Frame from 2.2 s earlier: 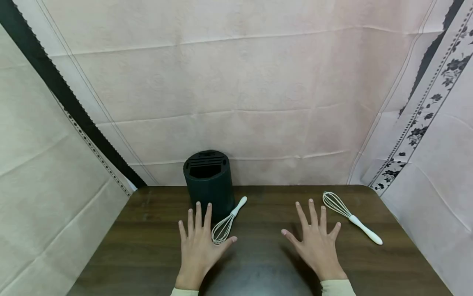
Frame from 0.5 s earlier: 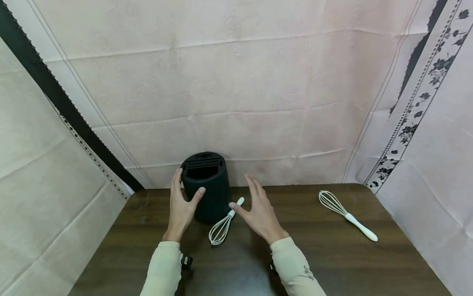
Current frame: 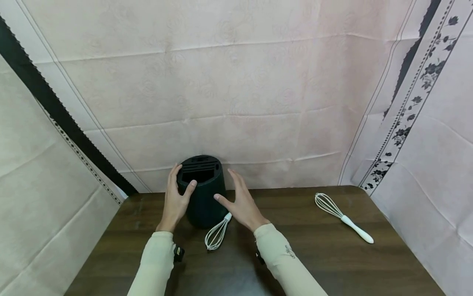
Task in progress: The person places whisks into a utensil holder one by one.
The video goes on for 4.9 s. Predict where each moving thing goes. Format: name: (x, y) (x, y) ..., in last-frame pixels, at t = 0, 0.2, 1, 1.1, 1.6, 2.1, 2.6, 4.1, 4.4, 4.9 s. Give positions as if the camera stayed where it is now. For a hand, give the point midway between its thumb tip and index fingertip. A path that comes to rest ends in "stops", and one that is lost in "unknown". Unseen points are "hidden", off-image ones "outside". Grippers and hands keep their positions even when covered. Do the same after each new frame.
dark cylindrical utensil holder: (203, 192) (203, 191) (212, 192) (213, 192) (223, 193) (237, 190) (252, 192) (273, 202) stops
white whisk: (222, 224) (222, 224) (222, 224) (222, 224) (222, 224) (222, 224) (222, 224) (222, 224) (222, 224) (245, 244)
left hand: (187, 173) (187, 172) (196, 176) (198, 176) (208, 175) (224, 171) (240, 174) (254, 180) (240, 190) (224, 237)
right hand: (221, 182) (216, 180) (221, 179) (223, 179) (232, 178) (247, 175) (263, 178) (283, 181) stops

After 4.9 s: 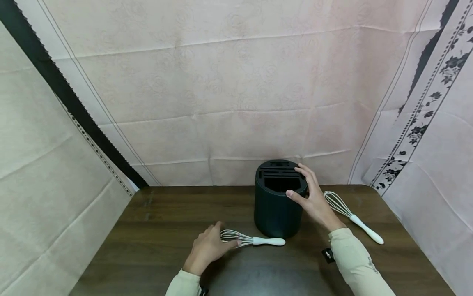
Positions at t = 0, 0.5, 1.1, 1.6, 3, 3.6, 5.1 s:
dark cylindrical utensil holder: (280, 199) (279, 199) (280, 199) (280, 199) (273, 209) (267, 218) (262, 222)
white whisk: (251, 240) (239, 237) (220, 234) stops
left hand: (230, 232) (221, 232) (204, 225) (221, 197) (257, 188) (249, 197) (211, 232)
right hand: (290, 179) (290, 179) (289, 179) (289, 180) (283, 189) (277, 198) (272, 203)

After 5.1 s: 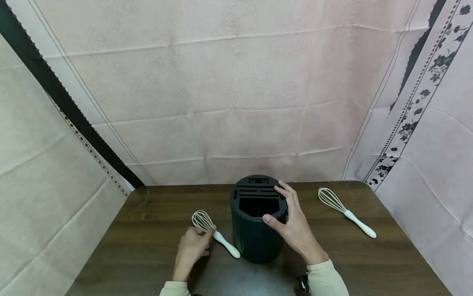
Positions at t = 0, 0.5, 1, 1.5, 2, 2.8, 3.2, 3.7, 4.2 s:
white whisk: (214, 233) (215, 233) (211, 230) (208, 217) (204, 210) (204, 200) (206, 195) (205, 178) (208, 166)
left hand: (208, 230) (209, 230) (206, 225) (204, 212) (204, 207) (205, 196) (208, 192) (208, 176) (199, 155)

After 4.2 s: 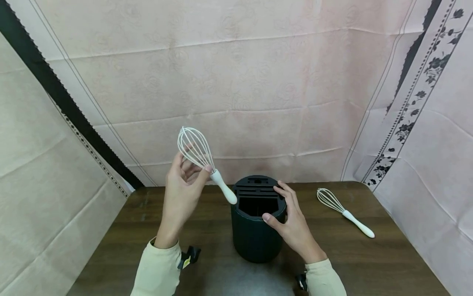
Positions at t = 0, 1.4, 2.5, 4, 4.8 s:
white whisk: (208, 166) (234, 182) (241, 194) (249, 206) (249, 207)
left hand: (199, 155) (229, 159) (239, 174) (247, 197) (246, 194)

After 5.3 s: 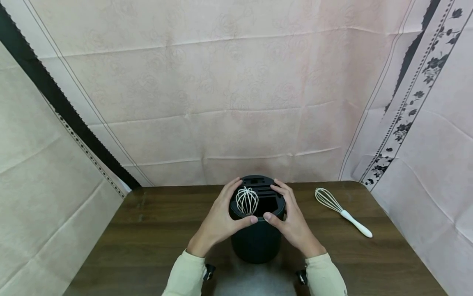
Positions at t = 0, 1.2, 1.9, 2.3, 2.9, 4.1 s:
white whisk: (342, 212) (342, 212) (342, 212) (342, 212) (339, 216) (323, 215)
right hand: (266, 199) (304, 199) (335, 200) (338, 203) (333, 210) (316, 208)

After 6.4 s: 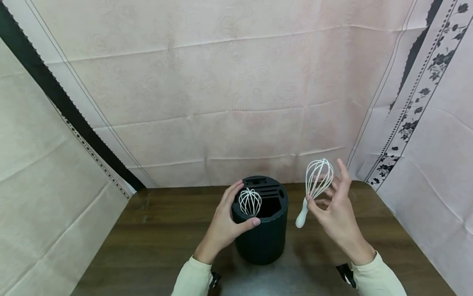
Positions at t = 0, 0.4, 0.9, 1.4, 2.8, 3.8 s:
white whisk: (311, 195) (309, 204) (308, 204) (311, 193) (282, 176) (273, 192)
right hand: (321, 181) (310, 183) (307, 178) (311, 173) (281, 156) (266, 176)

